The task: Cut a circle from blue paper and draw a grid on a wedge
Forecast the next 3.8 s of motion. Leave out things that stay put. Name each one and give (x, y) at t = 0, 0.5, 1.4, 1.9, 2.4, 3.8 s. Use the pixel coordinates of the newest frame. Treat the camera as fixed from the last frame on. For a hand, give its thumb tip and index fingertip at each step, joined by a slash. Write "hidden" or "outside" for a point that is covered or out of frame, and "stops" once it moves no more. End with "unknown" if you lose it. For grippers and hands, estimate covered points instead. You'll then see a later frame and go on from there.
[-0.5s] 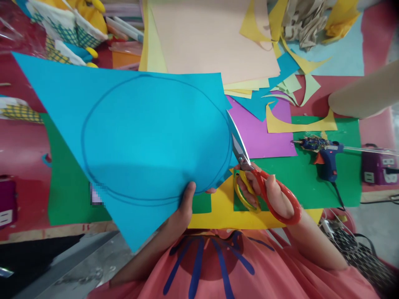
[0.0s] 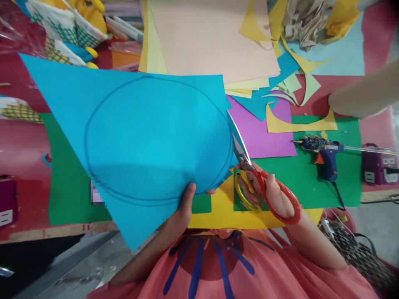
blue paper with drawn circle: hidden (163, 139) (165, 136) (173, 138) (175, 141) (179, 142)
right hand: (266, 173)/(240, 178) (263, 173)/(240, 176) (267, 180)/(243, 175) (279, 177)/(243, 178) (274, 170)/(242, 177) (264, 176)/(242, 178)

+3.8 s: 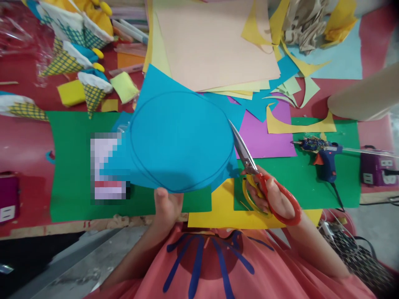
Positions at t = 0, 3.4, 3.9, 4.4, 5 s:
blue paper with drawn circle: (181, 141) hidden (158, 144) (166, 147) (168, 146)
scissors with red and yellow handles: (254, 173) (246, 174) (250, 173) (252, 169) (254, 171)
right hand: (263, 175)/(242, 178) (260, 176)/(232, 177) (271, 177)/(238, 180) (277, 172)/(238, 176) (266, 175)/(251, 186)

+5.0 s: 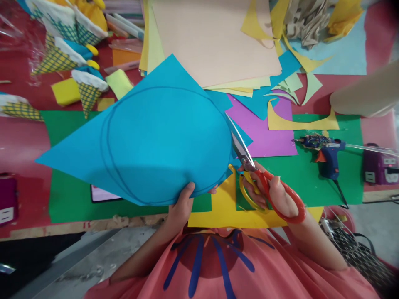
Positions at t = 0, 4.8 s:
right hand: (267, 175)/(251, 186) (267, 173)/(245, 180)

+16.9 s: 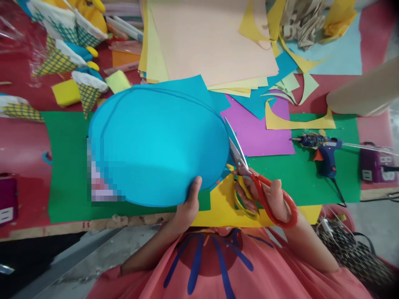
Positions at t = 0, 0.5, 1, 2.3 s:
blue paper with drawn circle: (161, 145) (151, 144) (148, 143) (164, 141)
scissors with red and yellow handles: (249, 174) (245, 170) (245, 169) (256, 167)
left hand: (203, 181)/(197, 173) (201, 182)/(194, 181) (195, 181)/(188, 181) (195, 183)/(191, 174)
right hand: (272, 177)/(231, 180) (255, 169)/(229, 173) (256, 170)/(234, 177) (270, 171)/(261, 189)

